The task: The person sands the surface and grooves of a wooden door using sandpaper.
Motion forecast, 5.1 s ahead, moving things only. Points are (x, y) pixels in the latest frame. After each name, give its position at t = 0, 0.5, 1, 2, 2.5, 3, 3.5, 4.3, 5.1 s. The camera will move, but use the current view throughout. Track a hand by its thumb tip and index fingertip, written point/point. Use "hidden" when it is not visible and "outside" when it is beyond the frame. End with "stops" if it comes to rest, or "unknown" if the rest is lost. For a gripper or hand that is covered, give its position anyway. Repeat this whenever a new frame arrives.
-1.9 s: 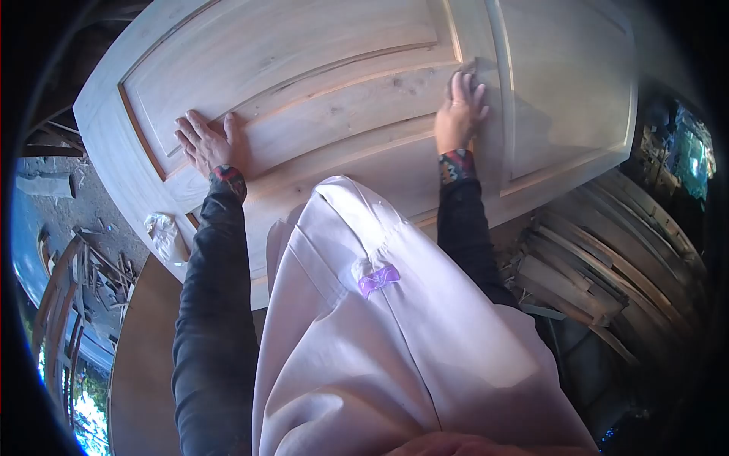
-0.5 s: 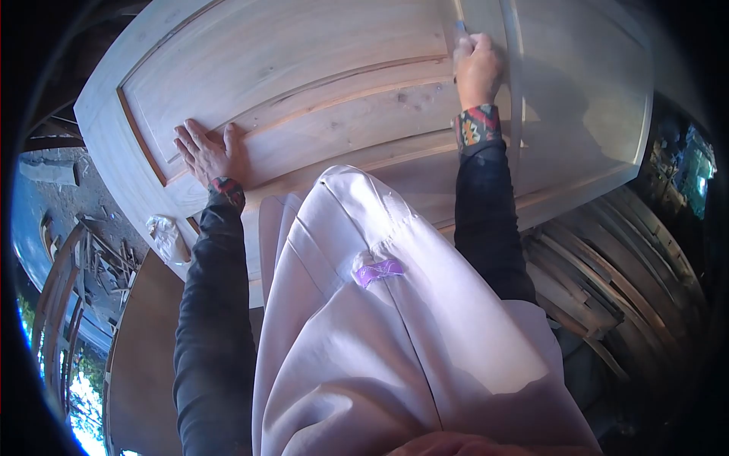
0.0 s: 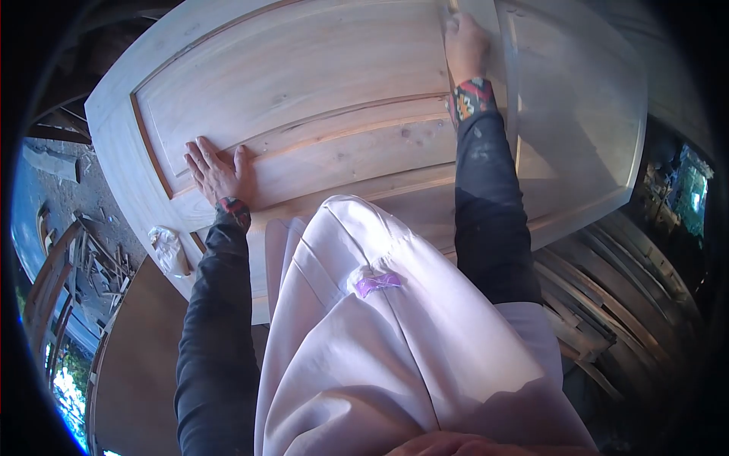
folded piece of sandpaper: (452, 17) (451, 34) outside (221, 38) (286, 10) (312, 8) (338, 9) (320, 17) (394, 34)
right hand: (450, 20)/(455, 20) (451, 41)/(455, 40) outside (214, 51)/(220, 52) (257, 34)/(261, 34) (313, 23)/(305, 13) (346, 24)/(338, 11) (308, 37)/(306, 26) (394, 49)/(385, 34)

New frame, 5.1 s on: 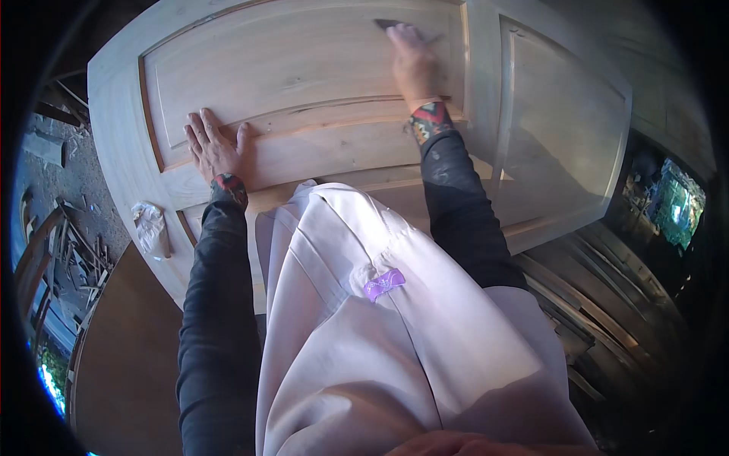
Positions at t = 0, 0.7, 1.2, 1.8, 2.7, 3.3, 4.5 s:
folded piece of sandpaper: (398, 30) (363, 73) (339, 114) (361, 142) (463, 170) (440, 146) (433, 131)
right hand: (396, 43)/(390, 29) (350, 87)/(344, 71) (326, 129)/(322, 116) (357, 161)/(346, 149) (474, 167)/(477, 156) (447, 144)/(453, 140) (411, 140)/(418, 120)

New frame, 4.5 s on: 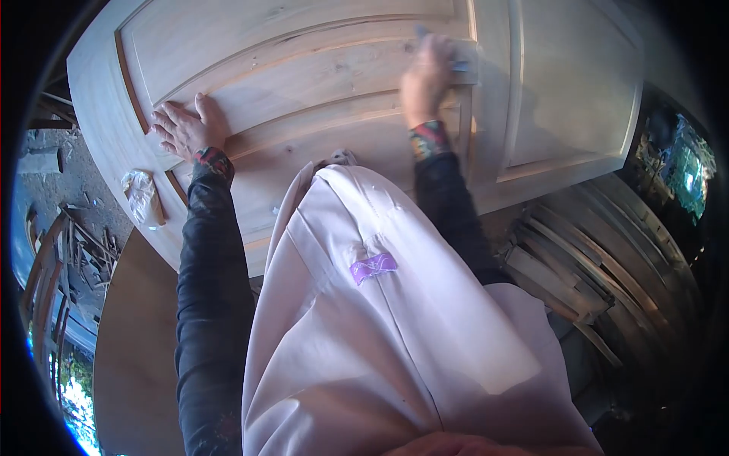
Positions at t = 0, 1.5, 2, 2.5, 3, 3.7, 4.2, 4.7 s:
folded piece of sandpaper: (440, 49) (296, 103) (351, 96) (427, 86) (496, 65) (492, 84) outside outside
right hand: (416, 59)/(421, 39) (286, 130)/(273, 108) (338, 124)/(327, 101) (415, 101)/(408, 78) (467, 59)/(473, 45) (475, 87)/(486, 69) outside outside

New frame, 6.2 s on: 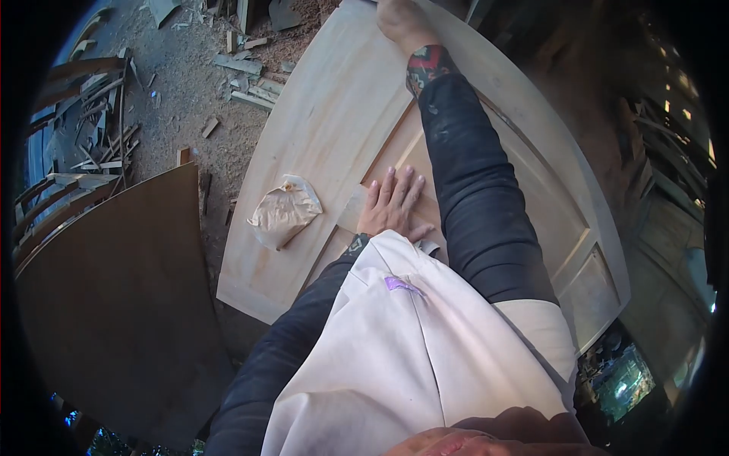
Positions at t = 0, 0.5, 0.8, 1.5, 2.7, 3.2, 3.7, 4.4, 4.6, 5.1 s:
folded piece of sandpaper: (371, 2) (490, 65) (450, 45) (433, 35) (375, 11) (390, 24) (401, 30) (429, 49) (408, 59) (352, 93)
right hand: (380, 7)/outside (469, 68)/(476, 54) (442, 56)/(437, 36) (407, 60)/(403, 41) (365, 24)/(360, 6) (393, 39)/(379, 22) (406, 46)/(389, 28) (423, 62)/(413, 41) (344, 23)/(337, 5) (338, 24)/(332, 4)

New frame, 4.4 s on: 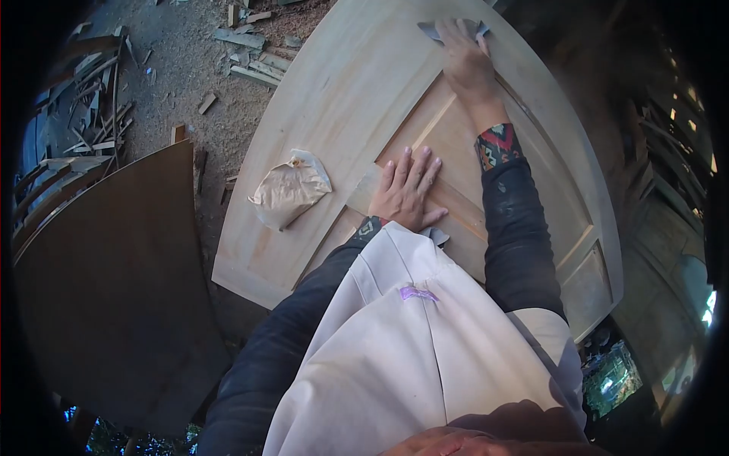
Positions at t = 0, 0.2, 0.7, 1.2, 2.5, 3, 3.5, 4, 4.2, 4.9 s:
folded piece of sandpaper: (453, 30) (431, 38) (370, 68) (309, 108) (512, 60) (493, 46) (549, 97) (586, 157) (514, 51) (471, 23)
left hand: (444, 213)/(437, 162) (433, 205)/(429, 162) (438, 205)/(432, 159) (432, 204)/(427, 163) (446, 211)/(441, 158) (447, 211)/(442, 160) unknown
right hand: (446, 42)/(437, 21) outside outside (335, 106)/(309, 93) (504, 74)/(501, 51) (478, 55)/(487, 32) (534, 94)/(540, 84) (575, 143)/(578, 138) (499, 59)/(506, 40) (454, 35)/(453, 17)

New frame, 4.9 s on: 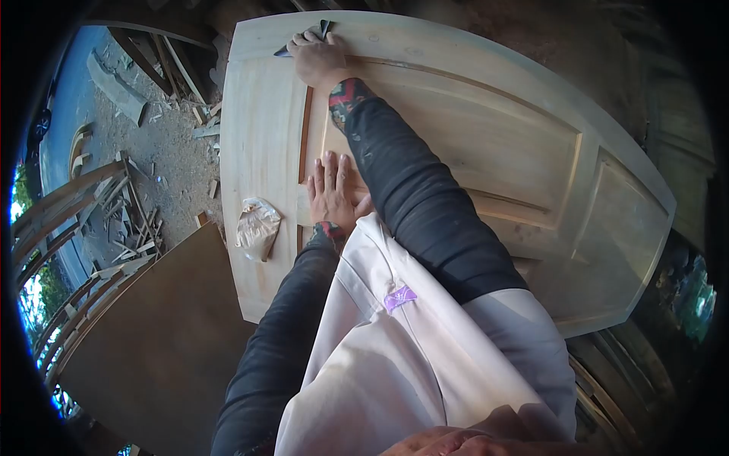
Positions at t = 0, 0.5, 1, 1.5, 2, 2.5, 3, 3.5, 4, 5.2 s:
folded piece of sandpaper: (305, 39) (479, 69) (603, 133) (608, 145) (592, 143) (595, 130) (592, 148) (589, 164) (598, 163) (610, 129)
left hand: (369, 195)/(340, 157) (373, 193)/(344, 155) (499, 202)/(468, 167) unknown
right hand: (298, 57)/(292, 45) (461, 76)/(463, 60) (588, 128)/(590, 119) (596, 147)/(597, 134) (588, 153)/(586, 139) (588, 137)/(590, 124) (584, 155)/(589, 141) (580, 168)/(585, 156) (591, 170)/(593, 156) (591, 129)/(589, 132)

